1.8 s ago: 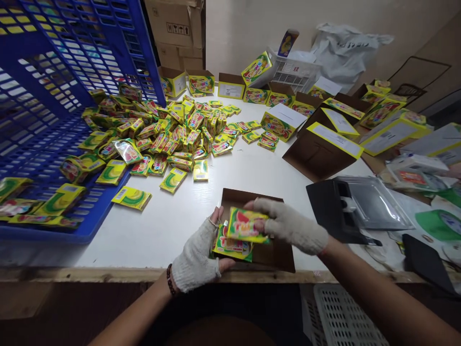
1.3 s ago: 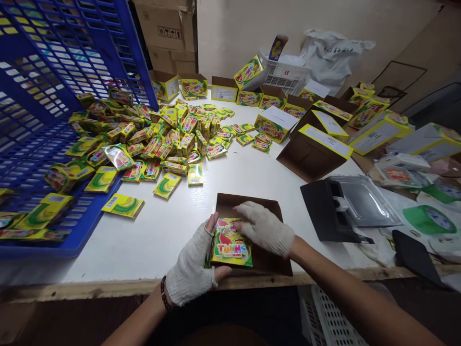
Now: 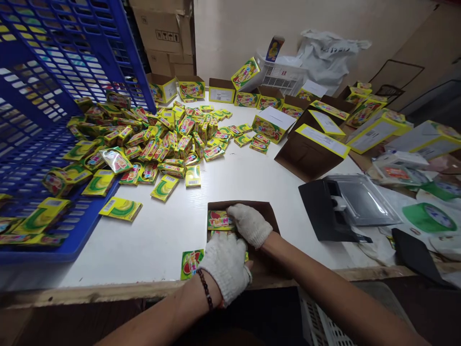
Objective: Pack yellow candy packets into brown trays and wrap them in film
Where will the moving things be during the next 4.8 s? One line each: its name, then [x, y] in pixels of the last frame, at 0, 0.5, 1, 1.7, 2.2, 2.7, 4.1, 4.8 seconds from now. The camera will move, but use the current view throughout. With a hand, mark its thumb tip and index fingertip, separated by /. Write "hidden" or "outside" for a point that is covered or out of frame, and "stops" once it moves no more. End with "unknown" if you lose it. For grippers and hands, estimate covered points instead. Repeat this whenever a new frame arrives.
brown cardboard tray: [243, 240] [244, 242] [234, 244] stops
yellow candy packet: [227, 259] [216, 266] stops
yellow candy packet: hidden [229, 231] [227, 224] [219, 241] [213, 240] [213, 240] hidden hidden
yellow candy packet: [165, 188] [165, 188] [165, 188] [165, 188] [166, 188] [202, 210] [213, 240] [213, 240]
yellow candy packet: [120, 209] [120, 209] [120, 209] [120, 209] [120, 209] [120, 209] [174, 210] [210, 178]
left hand: [248, 260]/[239, 250] [228, 233]/[230, 219] [229, 219]/[226, 204] [208, 253]/[200, 224] [174, 201]/[164, 188] [184, 202]/[199, 206] [169, 213]/[183, 205] [182, 175]/[179, 179]
right hand: [234, 217]/[227, 216] [237, 212]/[230, 214] [242, 223]/[235, 206] [238, 251]/[233, 238] [229, 254]/[225, 239] [224, 212]/[223, 196] [202, 219]/[202, 203] [210, 177]/[213, 179]

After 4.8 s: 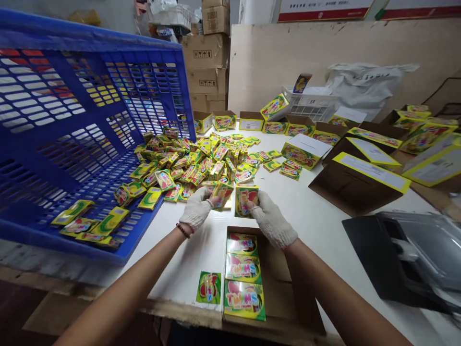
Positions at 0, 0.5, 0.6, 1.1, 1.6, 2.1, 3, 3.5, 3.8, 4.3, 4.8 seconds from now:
yellow candy packet: [246, 201] [289, 284] [287, 300] [285, 303] [278, 304] [284, 305] stops
yellow candy packet: [225, 197] [225, 197] [225, 197] [225, 197] [225, 197] [230, 190] [228, 207] [283, 262] [278, 271] stops
left hand: [218, 195]/[214, 199] [268, 314]/[251, 305] [267, 329]/[249, 309] outside/[247, 311] unknown
right hand: [246, 200]/[248, 202] [291, 282]/[282, 275] [286, 297]/[283, 292] [293, 311]/[281, 301] [300, 324]/[283, 306] [261, 227]/[260, 231] [231, 207]/[226, 199] [291, 263]/[278, 249] [290, 275]/[276, 268] [288, 281]/[276, 273] [285, 279]/[269, 271]

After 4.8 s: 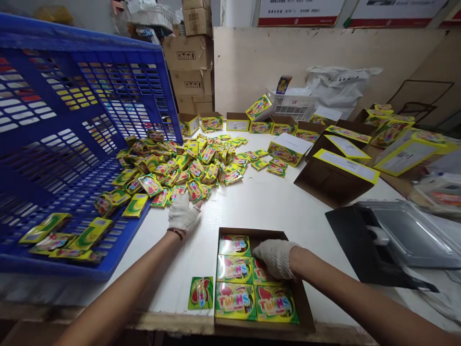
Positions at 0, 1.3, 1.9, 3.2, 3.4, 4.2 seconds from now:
yellow candy packet: [265, 270] [301, 277] stops
yellow candy packet: [194, 190] [264, 243] [270, 240] [259, 244] stops
left hand: [202, 201]/[193, 201] [261, 266]/[257, 267] [284, 280]/[283, 257] [255, 296]/[250, 268] [257, 298]/[250, 265] [252, 295]/[249, 268]
right hand: [276, 277]/[261, 270] [276, 236]/[270, 238] [281, 234]/[276, 234] [262, 255]/[256, 252] [264, 256]/[255, 250] [266, 262]/[252, 253]

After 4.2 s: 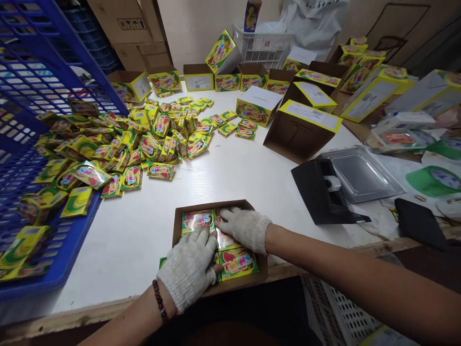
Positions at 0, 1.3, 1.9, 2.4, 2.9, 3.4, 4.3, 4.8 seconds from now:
yellow candy packet: [224, 216] hidden hidden [224, 220] [210, 242] [209, 270] [218, 280] [224, 215]
left hand: [217, 262]/[215, 239] [224, 266]/[219, 235] [225, 266]/[218, 239] [226, 269]/[220, 237] [212, 246]/[215, 234] [203, 286]/[205, 255] [216, 290]/[217, 263] [209, 243]/[210, 225]
right hand: [231, 230]/[219, 224] [225, 212]/[223, 211] [216, 216]/[220, 210] [231, 212]/[228, 213] [223, 240]/[215, 234] [228, 267]/[209, 251] [236, 273]/[234, 279] [233, 215]/[229, 208]

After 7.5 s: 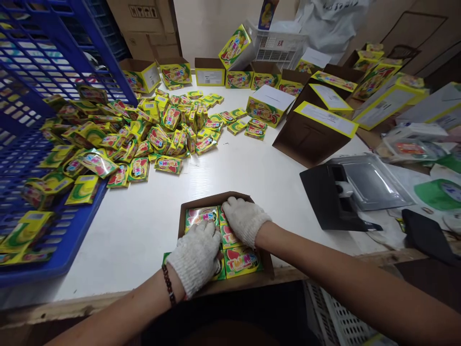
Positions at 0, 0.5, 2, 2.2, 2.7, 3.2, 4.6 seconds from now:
yellow candy packet: [227, 215] hidden [283, 197] stops
yellow candy packet: [169, 164] [169, 164] [169, 164] [169, 164] [169, 164] [169, 164] [233, 213]
left hand: [216, 252]/[215, 241] [218, 250]/[215, 239] [197, 216]/[187, 192] [197, 213]/[187, 194] [193, 212]/[189, 194] [173, 191]/[175, 180] [229, 219]/[231, 222]
right hand: [234, 220]/[227, 211] [229, 213]/[225, 209] [236, 217]/[227, 216] [228, 219]/[223, 221] [224, 221]/[218, 219] unknown

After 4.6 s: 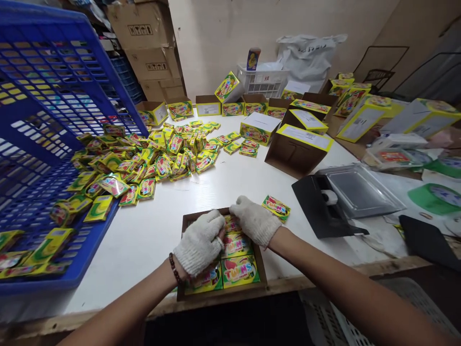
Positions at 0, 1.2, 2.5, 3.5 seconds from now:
yellow candy packet: [277, 208] [274, 204] [229, 271] [225, 226]
left hand: [223, 227]/[226, 231] [244, 231]/[240, 227] [226, 278]/[223, 278] [212, 268]/[214, 252]
right hand: [240, 215]/[236, 214] [278, 218]/[278, 206] [236, 273]/[235, 268] [235, 221]/[233, 222]

